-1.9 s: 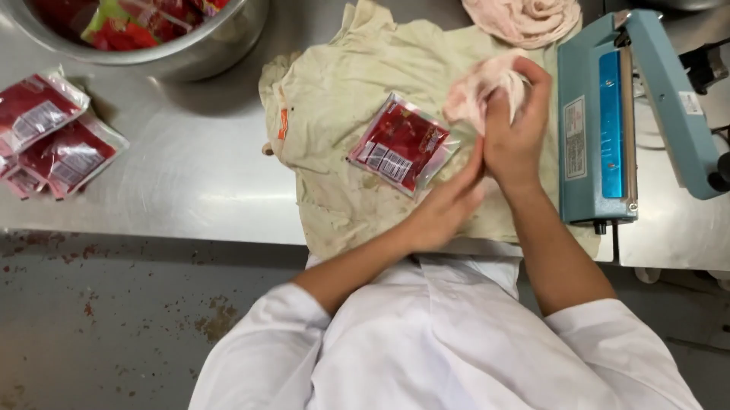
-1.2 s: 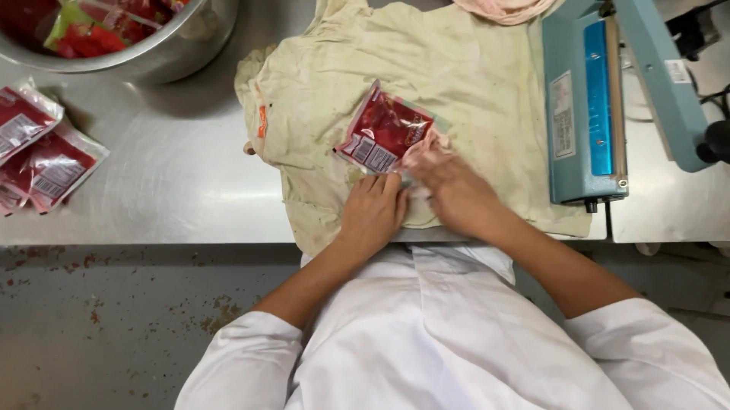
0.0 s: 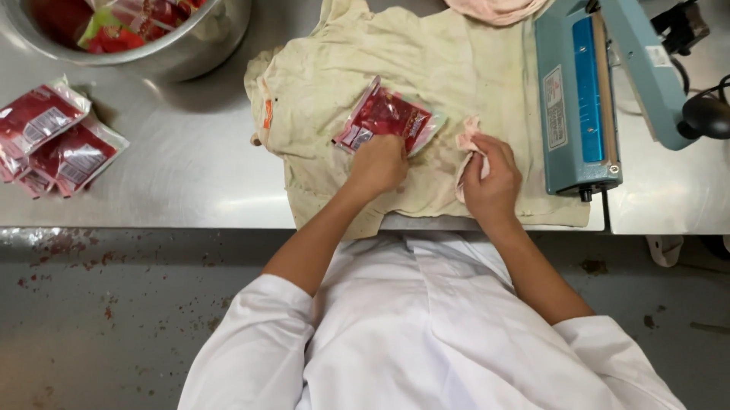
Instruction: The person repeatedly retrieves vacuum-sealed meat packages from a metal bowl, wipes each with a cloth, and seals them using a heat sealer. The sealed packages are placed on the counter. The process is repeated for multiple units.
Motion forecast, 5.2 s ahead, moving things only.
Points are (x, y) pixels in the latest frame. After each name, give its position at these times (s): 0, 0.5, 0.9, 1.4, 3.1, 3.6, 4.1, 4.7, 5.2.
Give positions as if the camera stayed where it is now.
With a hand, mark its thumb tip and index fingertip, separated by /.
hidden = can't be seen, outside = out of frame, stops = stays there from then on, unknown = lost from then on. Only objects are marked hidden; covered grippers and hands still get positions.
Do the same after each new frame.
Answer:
small pink wiping rag: (470, 150) (436, 146) (441, 145) (437, 163) (462, 167) (484, 164) stops
red meat package: (386, 121) (389, 128) (386, 134) (384, 133) outside stops
red meat package: hidden hidden hidden hidden hidden (242, 66) (352, 149) (359, 138) (356, 136)
left hand: (402, 163)/(399, 162) (415, 178)/(404, 169) (402, 186)/(400, 189) (403, 189)/(403, 186) unknown
right hand: (477, 154)/(473, 143) (436, 166)/(428, 150) (435, 176)/(428, 147) (439, 160)/(441, 134) (469, 153)/(468, 135) (400, 138)/(417, 86) (366, 140)/(374, 143) (378, 130)/(381, 133) (376, 127)/(379, 132)

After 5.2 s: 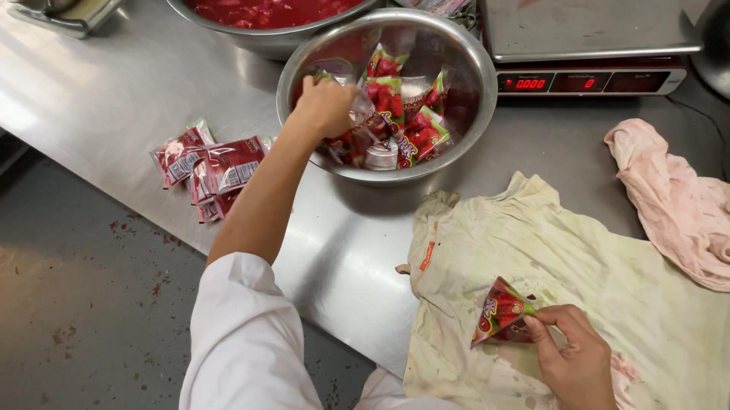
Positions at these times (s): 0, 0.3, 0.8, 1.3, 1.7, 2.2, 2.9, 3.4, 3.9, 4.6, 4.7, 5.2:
small pink wiping rag: (623, 374) (623, 374) (623, 374) (623, 374) (623, 374) (623, 374) (576, 402) (492, 324) (552, 382) outside stops
red meat package: (503, 313) (501, 314) (501, 301) (520, 307) (510, 307) (527, 315) (531, 321) (491, 329) (510, 332) (535, 335) (529, 327) (529, 327)
left hand: (344, 114)/(353, 104) (332, 117)/(346, 105) (411, 168)/(401, 147) (511, 304)/(508, 300) (488, 303)/(487, 300) (482, 284)/(485, 289) (497, 284)/(495, 284) (486, 301)/(485, 310) (495, 309)/(497, 313) (501, 302)/(500, 301) (498, 299)/(499, 295) (493, 296)/(497, 305)
right hand: (532, 319)/(531, 323) (527, 315)/(528, 322) (520, 298)/(527, 303) (541, 307)/(527, 307) (534, 300)/(535, 296) (581, 334)/(582, 337) outside/(592, 387) (475, 335)/(497, 305) (527, 352)/(553, 337) (575, 362)/(591, 325) (570, 342)/(569, 331) (577, 333)/(571, 350)

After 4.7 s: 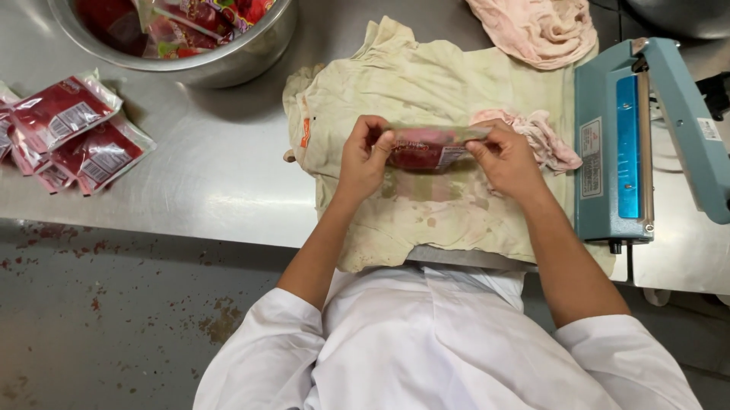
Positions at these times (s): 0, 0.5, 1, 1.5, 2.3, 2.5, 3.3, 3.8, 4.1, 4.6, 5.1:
small pink wiping rag: (536, 137) (536, 137) (536, 137) (536, 137) (502, 128) (495, 115) (446, 135) (451, 188) (484, 214) stops
red meat package: (428, 149) (429, 151) (428, 160) (438, 145) (434, 150) (432, 144) (431, 121) (434, 129) (416, 109) (439, 129) (451, 133)
left hand: (391, 132)/(393, 130) (391, 135)/(397, 143) (390, 146)/(397, 151) (413, 148)/(378, 115) (423, 121)/(419, 130) (419, 111)/(424, 114) (432, 107)/(440, 103) (419, 101)/(425, 93) (398, 91)/(396, 86) (409, 101)/(415, 87) (417, 112)/(424, 114)
right hand: (465, 150)/(462, 142) (466, 139)/(466, 155) (448, 159)/(452, 122) (459, 135)/(459, 139) (485, 143)/(495, 118) (484, 123)/(498, 108) (442, 153)/(445, 148) (458, 208)/(465, 179) (417, 153)/(429, 150) (484, 131)/(483, 129) (494, 129)/(502, 114)

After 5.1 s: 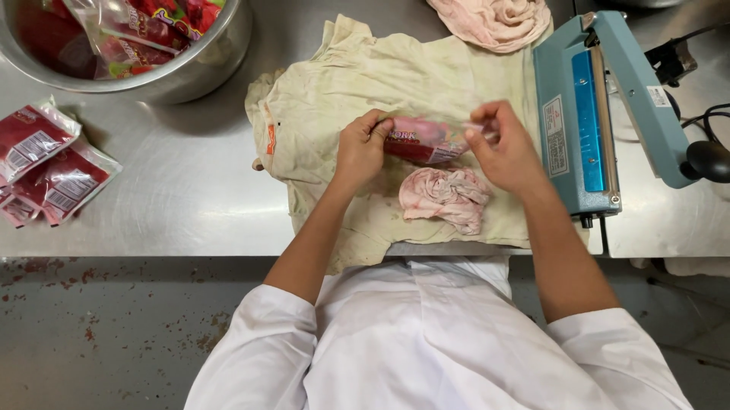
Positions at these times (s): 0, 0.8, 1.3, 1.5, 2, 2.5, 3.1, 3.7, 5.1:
small pink wiping rag: (445, 197) (445, 197) (445, 197) (445, 197) (445, 197) (445, 197) (445, 197) (445, 197) (473, 118)
red meat package: (425, 139) (526, 201) (574, 125) (574, 120) (567, 120) (568, 120) (572, 120) (566, 124) (410, 148)
blue heat sealer with lever arm: (606, 116) (606, 116) (606, 116) (606, 116) (602, 113) (608, 112) (619, 106) (610, 112) (616, 106)
left hand: (390, 121)/(397, 122) (500, 192)/(508, 178) (548, 131)/(544, 119) (551, 126)/(546, 110) (554, 126)/(549, 110) (554, 125)/(549, 112) (554, 119)/(548, 107) (554, 115)/(547, 109) (367, 172)/(356, 171)
right hand: (467, 132)/(473, 116) (590, 200)/(587, 212) (643, 125)/(634, 121) outside (656, 179)/(666, 149) (663, 177)/(664, 151) (681, 158)/(681, 130) (664, 172)/(664, 150) (478, 153)/(473, 131)

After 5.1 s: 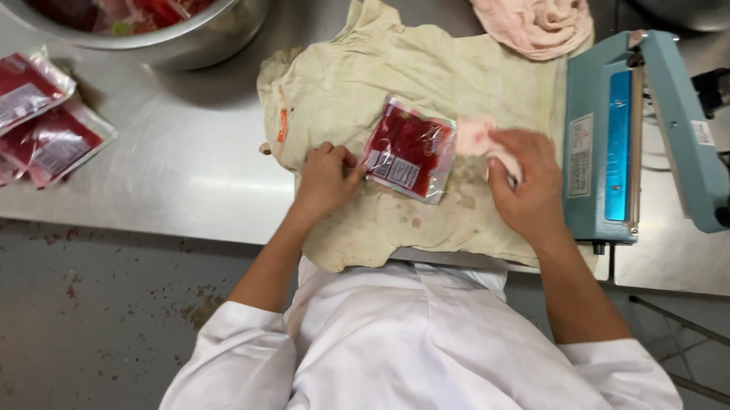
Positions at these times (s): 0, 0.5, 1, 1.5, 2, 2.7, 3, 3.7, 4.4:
small pink wiping rag: (484, 142) (398, 89) (481, 136) (442, 120) (410, 115) (459, 143) (474, 166) (469, 176) (468, 164)
red meat package: (409, 150) (393, 146) (396, 149) (388, 137) (388, 152) (391, 144) (397, 134) (399, 140) (399, 144)
left hand: (362, 171)/(350, 168) (350, 168)/(345, 170) (353, 155)/(346, 149) (440, 162)/(442, 129) (348, 159)/(343, 161) (345, 154)/(339, 151) (424, 190)/(415, 177) (412, 185)/(407, 189) (406, 208)/(405, 203)
right hand: (480, 167)/(478, 144) (402, 107)/(393, 99) (473, 161)/(473, 143) (465, 106)/(453, 95) (389, 124)/(383, 114) (442, 170)/(438, 146) (457, 201)/(450, 177) (442, 197)/(438, 182) (447, 180)/(435, 165)

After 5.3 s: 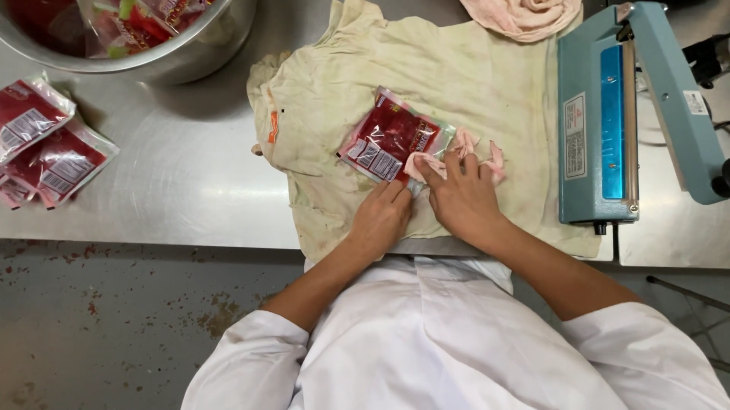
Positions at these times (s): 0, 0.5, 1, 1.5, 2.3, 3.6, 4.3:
small pink wiping rag: (456, 159) (460, 131) (404, 125) (432, 143) (444, 129) (489, 136) (509, 166)
red meat package: (395, 139) (395, 144) (372, 150) (382, 148) (44, 112) (42, 158) (42, 158)
red meat package: hidden hidden hidden hidden hidden outside (417, 187)
left hand: (407, 201)/(405, 201) (381, 182)/(378, 172) (342, 158)/(338, 159) (342, 154)/(338, 156) (44, 154)/(40, 156) outside (410, 170)/(419, 158)
right hand: (433, 190)/(421, 164) (451, 142)/(458, 120) (361, 145)/(354, 125) (435, 136)/(430, 111) (453, 118)/(453, 95) (497, 122)/(496, 97) (430, 165)/(432, 157)

